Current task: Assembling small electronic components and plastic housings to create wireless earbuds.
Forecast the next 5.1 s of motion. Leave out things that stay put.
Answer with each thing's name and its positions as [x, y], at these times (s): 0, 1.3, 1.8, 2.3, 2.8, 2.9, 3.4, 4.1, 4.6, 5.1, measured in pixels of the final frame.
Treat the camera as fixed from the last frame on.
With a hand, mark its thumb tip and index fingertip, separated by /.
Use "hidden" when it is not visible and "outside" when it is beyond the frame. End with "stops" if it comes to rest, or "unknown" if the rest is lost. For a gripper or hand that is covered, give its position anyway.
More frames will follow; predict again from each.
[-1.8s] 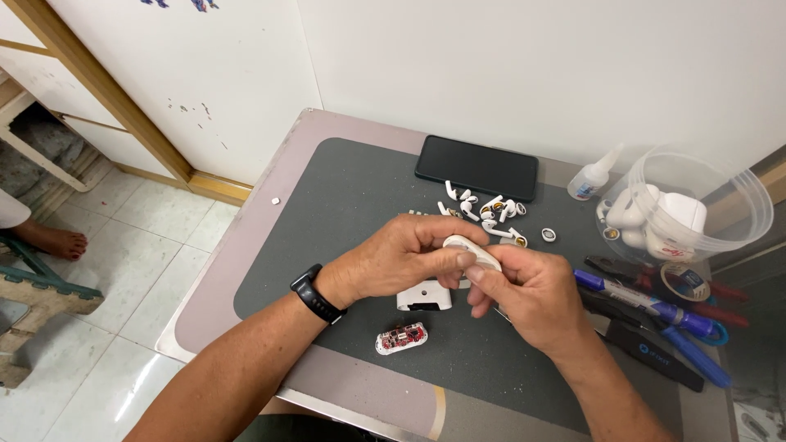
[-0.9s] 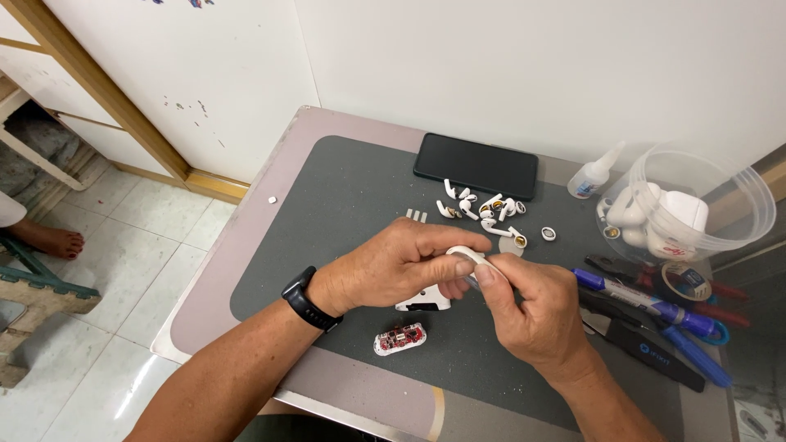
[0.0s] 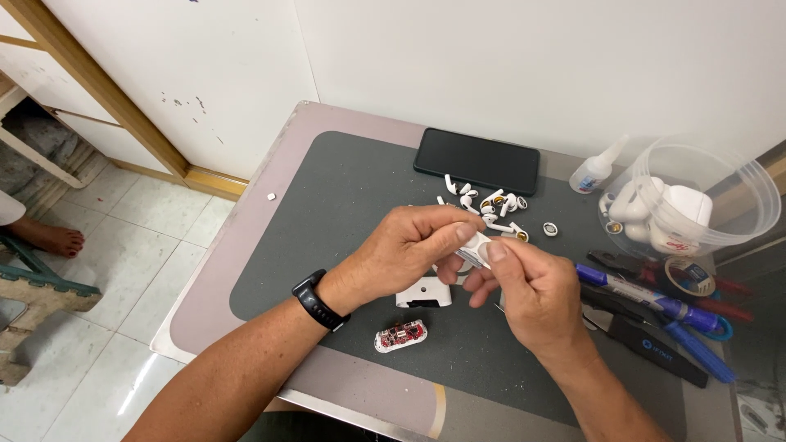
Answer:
white earbud case lid: [475, 249] [463, 241] [465, 255] [472, 253] [479, 256] [481, 256] [505, 231] [461, 212] [366, 242] [366, 242]
white earbud case body shell: [424, 292] [424, 292] [424, 292] [424, 292] [424, 292] [424, 292] [424, 292] [424, 292] [419, 288] [451, 256]
left hand: [467, 228]/[487, 228] [459, 230]/[468, 228] [459, 214]/[482, 242] [462, 260]/[486, 225] [462, 258]/[488, 233] [462, 256]/[489, 228] [462, 251]/[486, 228] [433, 217]/[436, 231] [280, 224]/[288, 219] [259, 202]/[246, 206]
right hand: [495, 245]/[470, 253] [478, 261]/[452, 259] [465, 264]/[452, 286] [481, 250]/[461, 295] [493, 252]/[468, 297] [493, 247]/[468, 297] [500, 241]/[485, 249] [482, 258]/[472, 240] [436, 289]/[432, 276] [473, 254]/[463, 260]

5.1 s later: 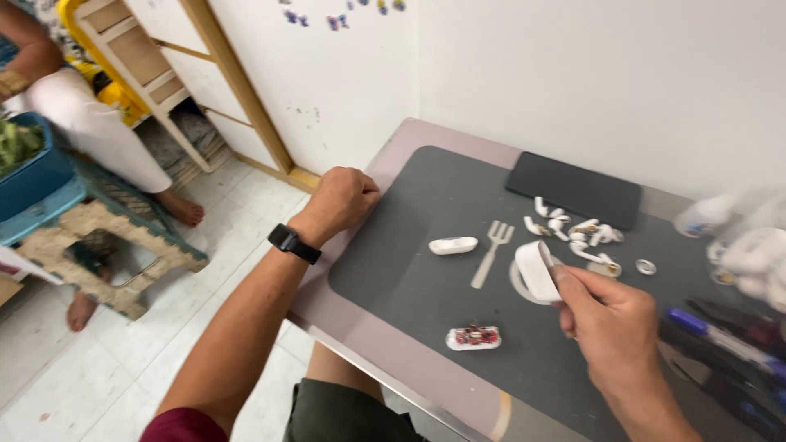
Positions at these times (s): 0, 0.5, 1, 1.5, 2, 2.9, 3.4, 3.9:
white earbud case body shell: [537, 270] [544, 261] [571, 263] [555, 272] [601, 258] [603, 249] [597, 250] [591, 252]
left hand: [364, 195]/[355, 197] [387, 204]/[387, 201] [569, 236]/[585, 231] [575, 230]/[592, 225] [576, 244]/[610, 230] [583, 250]/[606, 243] [585, 259]/[604, 246] [582, 260]/[597, 263]
right hand: [561, 271]/[548, 276] [558, 288]/[565, 242] [570, 278]/[581, 255] [566, 262]/[555, 259] [609, 253]/[600, 254] [625, 242]/[604, 251] [617, 242]/[599, 254] [612, 242]/[593, 259]

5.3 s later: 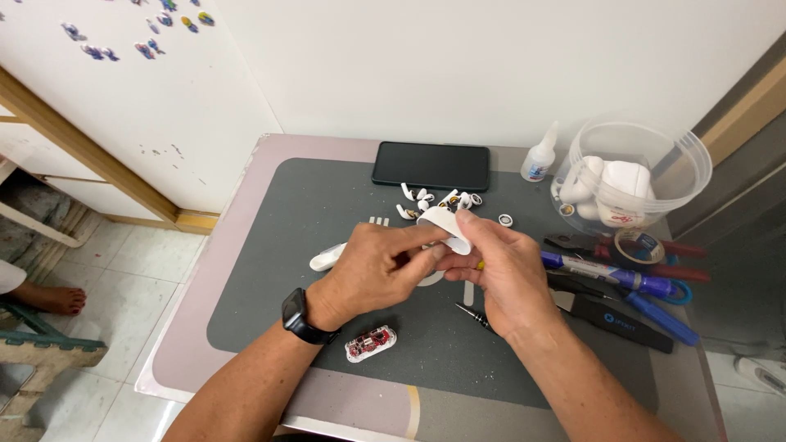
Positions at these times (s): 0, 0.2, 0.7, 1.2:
white earbud case body shell: [446, 228] [444, 231] [461, 214] [428, 239]
left hand: [435, 247]/[450, 231] [440, 246]/[448, 245] [316, 294]/[315, 311] [356, 348]/[352, 337]
right hand: [461, 214]/[451, 230] [457, 218]/[451, 232] [468, 217]/[464, 212] [441, 235]/[423, 229]

